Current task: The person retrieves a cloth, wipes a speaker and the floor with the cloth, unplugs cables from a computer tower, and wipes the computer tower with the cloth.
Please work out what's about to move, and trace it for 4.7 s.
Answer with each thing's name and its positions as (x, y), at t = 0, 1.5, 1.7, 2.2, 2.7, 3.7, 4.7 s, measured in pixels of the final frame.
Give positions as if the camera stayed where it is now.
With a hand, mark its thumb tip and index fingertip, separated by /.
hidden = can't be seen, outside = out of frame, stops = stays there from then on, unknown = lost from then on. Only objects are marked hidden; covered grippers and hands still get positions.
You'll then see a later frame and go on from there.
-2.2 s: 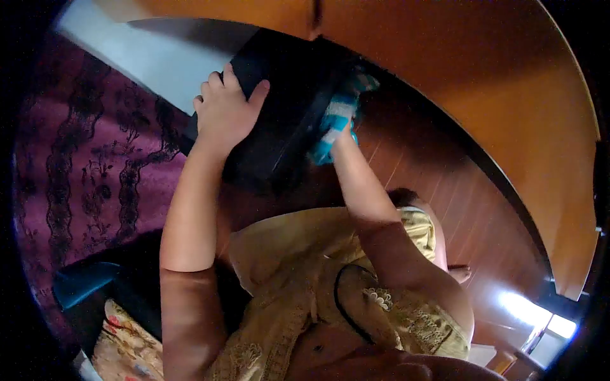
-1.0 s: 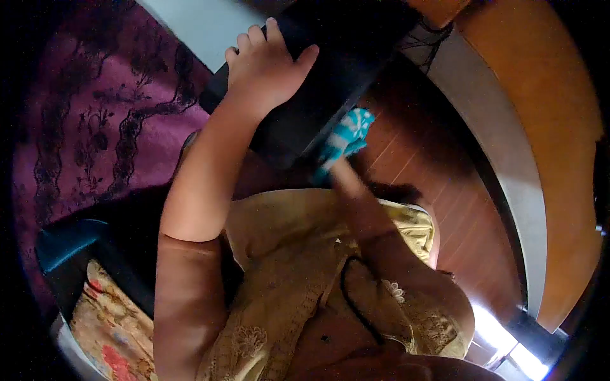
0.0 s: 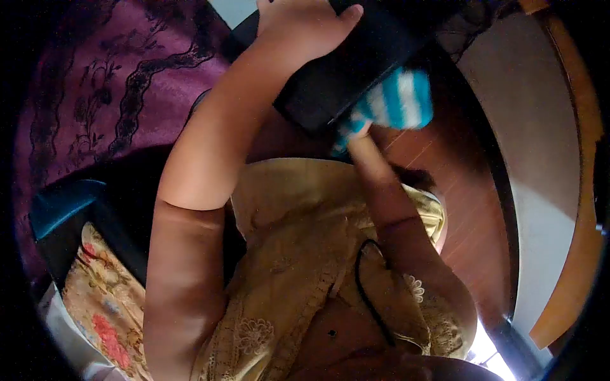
black computer tower: (338, 62) (328, 39) (335, 42) (337, 54) (395, 84) (355, 68) (360, 72)
teal and white striped cloth: (393, 103) (362, 87) (411, 86) (398, 107) (406, 142) (435, 112) (489, 176)
left hand: (352, 9)/outside (304, 4)/outside (289, 9)/outside (274, 2)/outside (440, 52)/(430, 7) (392, 24)/outside (388, 19)/outside
right hand: (369, 85)/(353, 78) (353, 83)/(346, 72) (410, 65)/(403, 54) (395, 100)/(400, 94) (416, 141)/(412, 125) (454, 41)/(461, 27) (510, 177)/(511, 165)

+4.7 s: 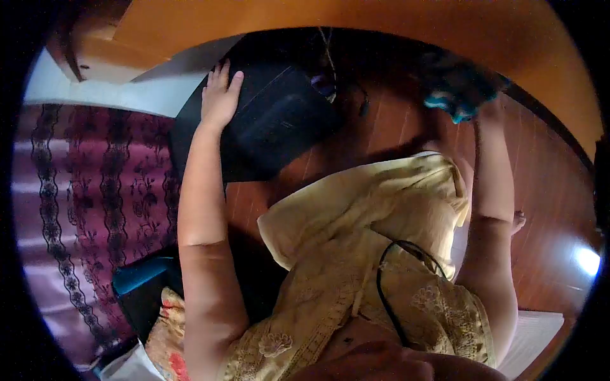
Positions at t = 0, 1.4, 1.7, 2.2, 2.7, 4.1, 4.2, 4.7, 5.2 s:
teal and white striped cloth: (459, 88) (370, 94) (356, 143) (340, 141) stops
right hand: (472, 68)/(465, 57) (392, 107)/(383, 105) (346, 147)/(347, 141) (335, 81)/(333, 80) (331, 88)/(327, 79) (334, 90)/(327, 83) (334, 85)/(324, 82) (339, 89)/(327, 77) (333, 84)/(330, 85)

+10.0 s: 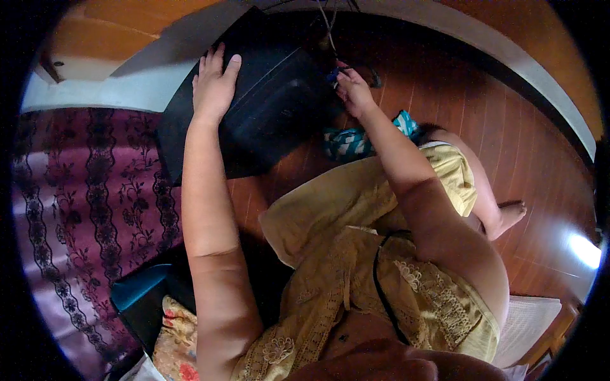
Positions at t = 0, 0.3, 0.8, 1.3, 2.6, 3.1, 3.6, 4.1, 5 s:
black cable with blue VGA plug: (333, 75) (333, 75) (333, 74) (333, 74) (334, 73) (330, 74) (328, 75) (331, 72) (368, 77)
right hand: (337, 75)/(336, 65) (338, 75)/(336, 63) (339, 72)/(337, 62) (349, 68)/(341, 61) (344, 60)/(334, 63) (360, 63)/(338, 67) (366, 64)/(346, 71) (324, 68)/(321, 77) (359, 80)/(360, 77)

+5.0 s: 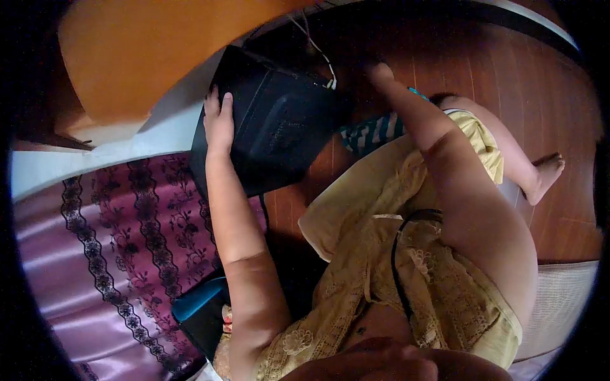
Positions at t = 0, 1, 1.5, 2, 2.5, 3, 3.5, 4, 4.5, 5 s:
black computer tower: hidden (265, 120) (265, 118) (267, 119) (266, 121) (266, 123) (266, 123) (270, 120) (264, 156) (266, 152)
black cable with blue VGA plug: (370, 65) (353, 64) (361, 62) stops
white cable: (324, 57) (324, 57) (324, 57) (324, 57) (324, 57) (319, 54) (325, 46) (326, 70) stops
thin black cable: hidden hidden hidden (353, 78) (373, 85) stops
right hand: (362, 70)/(362, 67) (346, 68)/(351, 61) (361, 74)/(365, 71) (354, 79)/(362, 75) (340, 84)/(341, 84) (343, 88)/(345, 89) (341, 73)/(347, 75) (345, 110)/(343, 97) (353, 171)/(346, 163) (399, 202)/(395, 184)

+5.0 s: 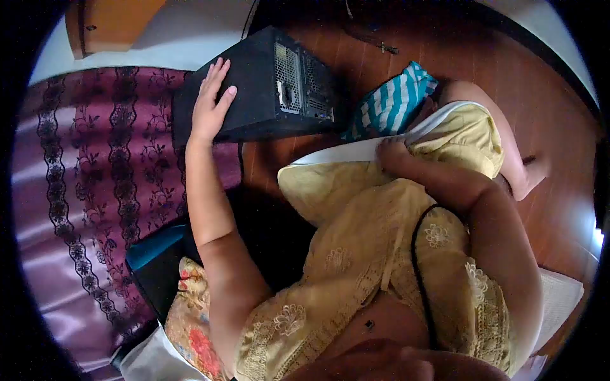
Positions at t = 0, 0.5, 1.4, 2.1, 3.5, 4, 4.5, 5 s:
teal and white striped cloth: (393, 103) (393, 103) (393, 103) (391, 105) (316, 30) (297, 71) (289, 53) (369, 75)
left hand: (234, 87)/(230, 62) (220, 125)/(214, 103) (326, 185)/(321, 179) (296, 164)/(298, 159) (216, 82)/(207, 70) unknown
right hand: (388, 166)/(386, 148) (422, 110)/(423, 107) (456, 114)/(460, 109) (405, 103)/(406, 87) (303, 3)/(303, 9) (297, 96)/(296, 57) (280, 68)/(277, 33) (365, 56)/(360, 49)

